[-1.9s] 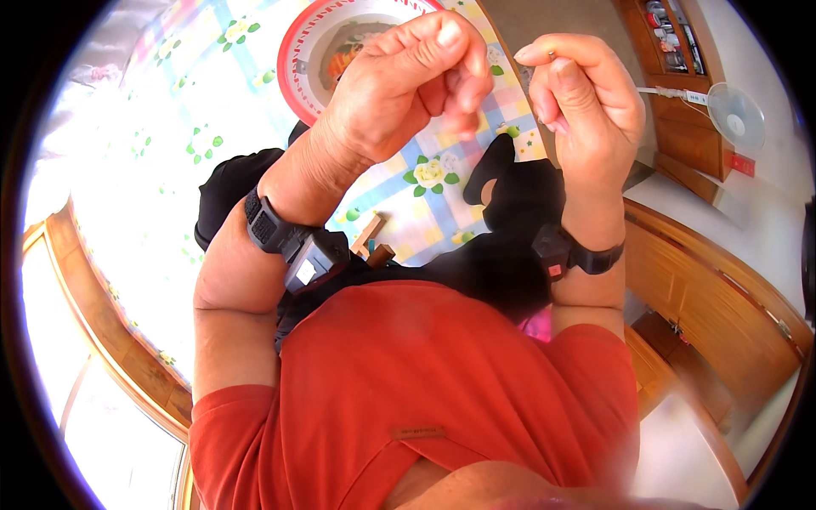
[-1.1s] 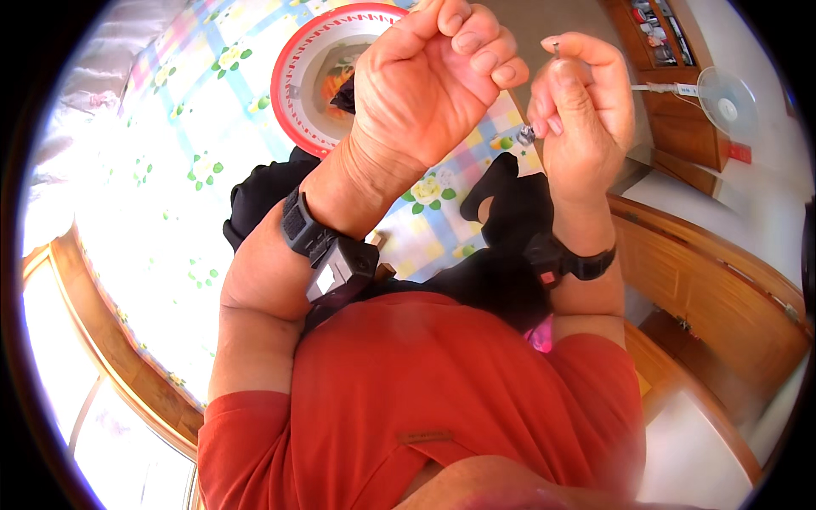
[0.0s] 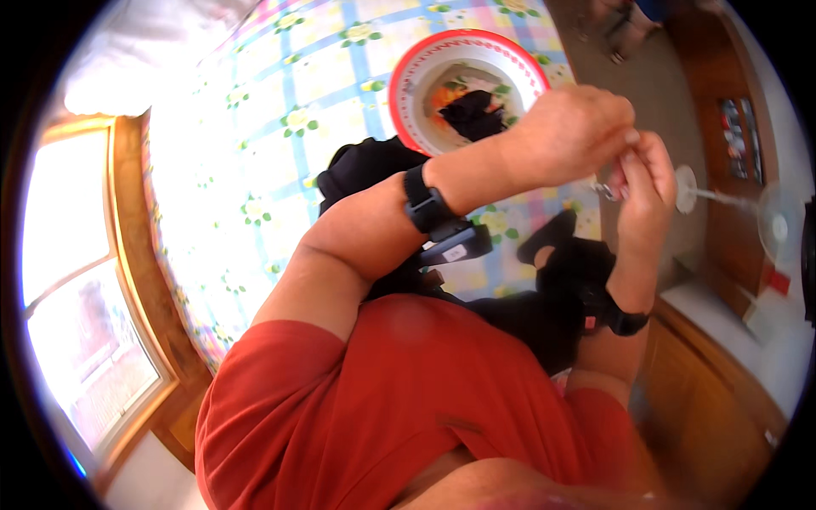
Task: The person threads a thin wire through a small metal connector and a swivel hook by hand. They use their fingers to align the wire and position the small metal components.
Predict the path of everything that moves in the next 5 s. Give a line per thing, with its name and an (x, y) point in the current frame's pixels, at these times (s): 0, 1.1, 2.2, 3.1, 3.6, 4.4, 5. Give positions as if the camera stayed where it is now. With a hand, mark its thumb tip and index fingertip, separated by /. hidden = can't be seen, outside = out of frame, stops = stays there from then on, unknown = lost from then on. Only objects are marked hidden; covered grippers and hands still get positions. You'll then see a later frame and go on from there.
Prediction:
metal keychain with swivel hook and thin pick: (609, 190) (574, 137) (613, 138) (629, 154) (629, 153) (610, 152) (613, 154)
left hand: (623, 133)/(611, 128) (591, 94)/(585, 86) (600, 118)/(606, 118) (604, 173)/(628, 150) (605, 162)/(622, 152) (597, 124)/(610, 123) (596, 123)/(610, 122)
right hand: (628, 145)/(618, 141) (589, 112)/(580, 103) (664, 120)/(655, 113) (692, 119)/(685, 113) (697, 125)/(688, 117) (627, 139)/(590, 136) (621, 142)/(590, 140)

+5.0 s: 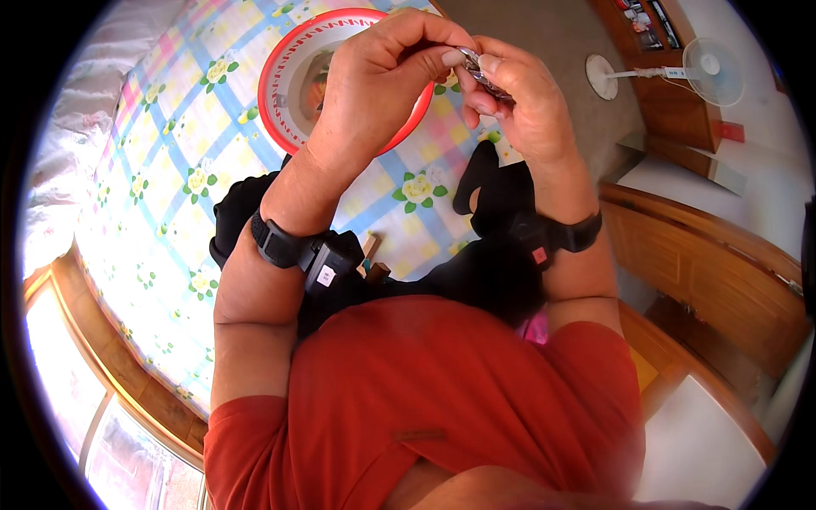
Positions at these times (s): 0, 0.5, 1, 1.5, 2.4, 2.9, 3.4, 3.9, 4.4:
metal keychain with swivel hook and thin pick: (485, 79) (483, 74) (478, 67) (465, 71) (475, 37) (449, 46) (448, 46) (404, 74) (356, 112)
left hand: (450, 55)/(466, 46) (435, 49)/(459, 39) (419, 40)/(446, 30) (434, 44)/(454, 39) (464, 55)/(475, 43) (448, 57)/(452, 36) (450, 51)/(459, 35) (453, 71)/(463, 79) (346, 144)/(365, 131)
right hand: (486, 62)/(452, 76) (488, 56)/(468, 81) (488, 43)/(471, 76) (474, 47)/(450, 75) (483, 27)/(465, 11) (487, 43)/(484, 23) (482, 54)/(476, 31) (487, 35)/(470, 30) (365, 79)/(354, 78)

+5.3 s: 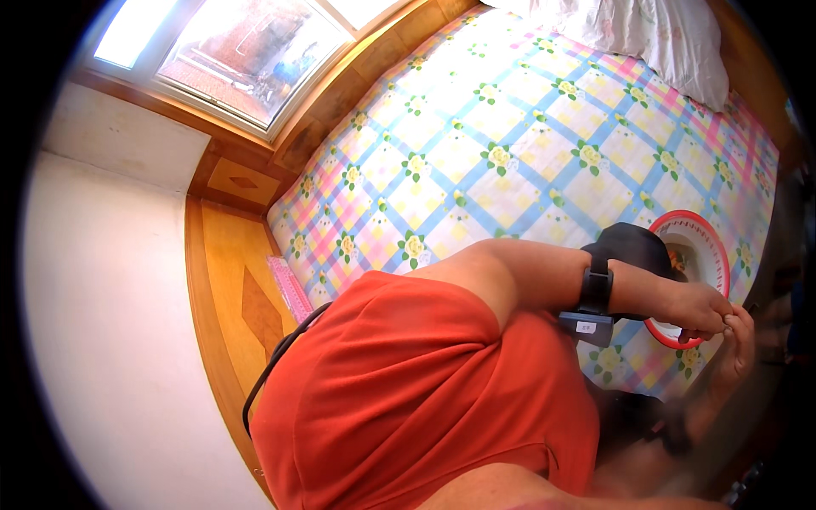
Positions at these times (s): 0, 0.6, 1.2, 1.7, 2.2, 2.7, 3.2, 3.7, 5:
metal keychain with swivel hook and thin pick: (714, 331) (707, 319) (729, 287) (736, 299) hidden hidden hidden hidden (761, 333)
left hand: (715, 329)/(713, 339) (713, 312)/(714, 325) (717, 292)/(726, 288) (725, 308)/(734, 302) (717, 299)/(721, 293) (718, 296)/(721, 289) (715, 295)/(719, 287) (717, 295)/(718, 285) (762, 337)/(759, 346)
right hand: (729, 328)/(728, 321) (725, 316)/(723, 308) (735, 298)/(746, 277) (737, 312)/(730, 286) (728, 304)/(713, 291) (728, 299)/(711, 296) (724, 291)/(709, 299) (726, 287)/(712, 283) (760, 345)/(756, 325)

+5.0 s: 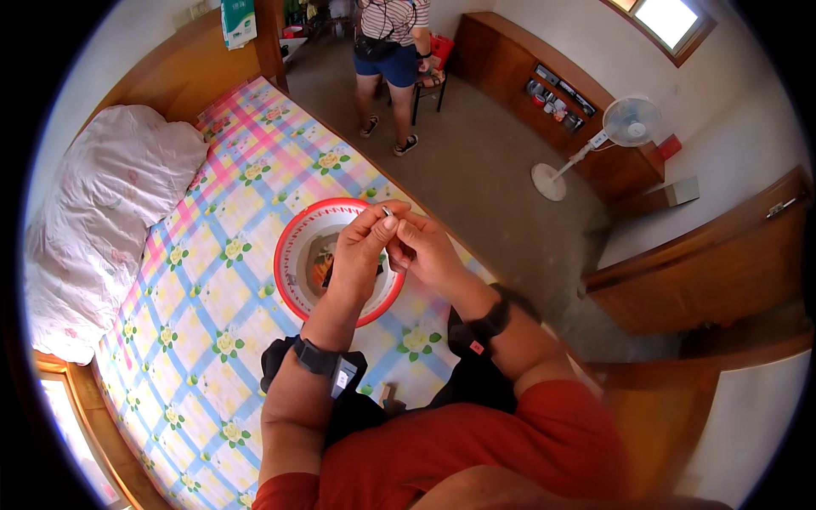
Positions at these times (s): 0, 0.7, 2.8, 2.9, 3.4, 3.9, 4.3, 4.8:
metal keychain with swivel hook and thin pick: (386, 217) (344, 235) (451, 260) (436, 264) (391, 244) (392, 249) stops
left hand: (390, 221)/(403, 214) (332, 218)/(351, 215) (415, 221)/(417, 214) (398, 225)/(401, 219) (370, 240)/(376, 234) (373, 243)/(381, 239) stops
right hand: (399, 222)/(377, 223) (386, 255)/(390, 260) (433, 240)/(428, 253) (418, 240)/(411, 249) (394, 253)/(382, 244) (398, 257)/(385, 251) stops

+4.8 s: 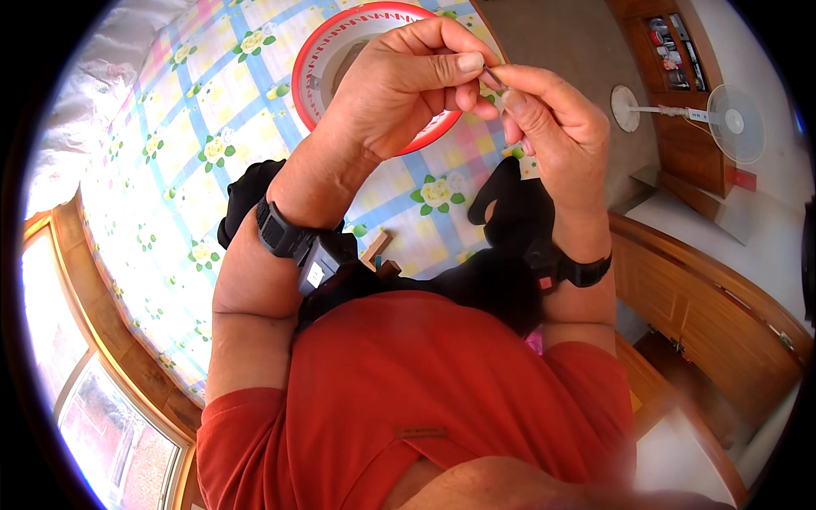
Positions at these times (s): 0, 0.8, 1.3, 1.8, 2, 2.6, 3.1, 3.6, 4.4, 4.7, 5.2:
metal keychain with swivel hook and thin pick: (498, 82) (494, 79) (490, 73) (499, 75) (528, 132) (520, 138) (541, 57) (502, 54) (513, 60) (519, 60) (532, 72)
left hand: (472, 52)/(489, 54) (473, 46)/(491, 53) (470, 39)/(484, 49) (486, 42)/(487, 60) (508, 60)/(490, 86) (525, 88)/(479, 99) (522, 79)/(529, 66) (496, 68)/(505, 75) (500, 72)/(512, 82) (502, 78)/(511, 76) (499, 91)/(520, 84)
right hand: (510, 94)/(489, 75) (507, 91)/(491, 69) (499, 87)/(494, 59) (509, 90)/(503, 63) (541, 74)/(543, 53) (520, 78)/(519, 87) (530, 58)/(521, 34) (565, 98)/(548, 104) (563, 69)/(538, 89) (544, 65)/(527, 93) (540, 62)/(516, 86)

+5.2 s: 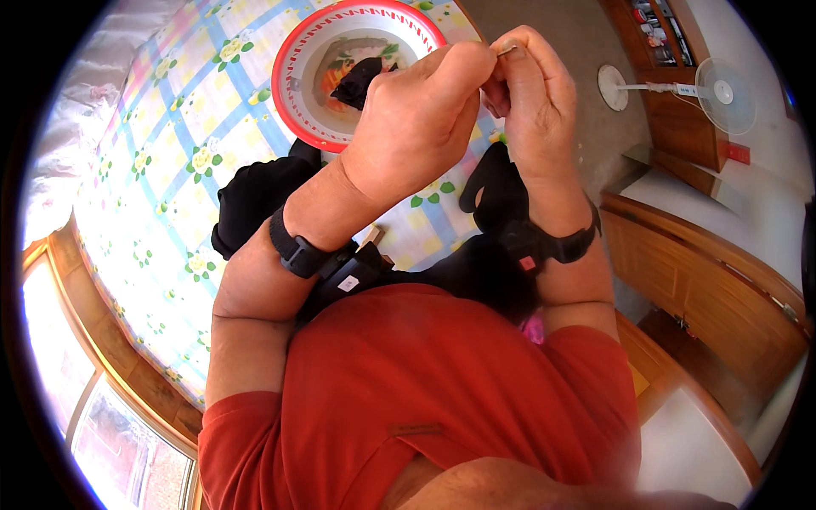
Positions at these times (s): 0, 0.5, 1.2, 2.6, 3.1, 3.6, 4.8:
metal keychain with swivel hook and thin pick: (502, 51) (504, 45) (432, 19) (460, 51) (447, 45) (404, 142) (410, 149)
left hand: (470, 73)/(490, 64) (470, 59)/(491, 55) (462, 27)/(469, 27) (473, 67)/(480, 82) (468, 62)/(475, 79) (465, 68)/(474, 79) (478, 57)/(487, 81)
right hand: (511, 40)/(488, 66) (509, 34)/(486, 57) (500, 35)/(491, 71) (477, 73)/(493, 86) (476, 73)/(492, 83) (482, 73)/(493, 81) (500, 59)/(503, 102)

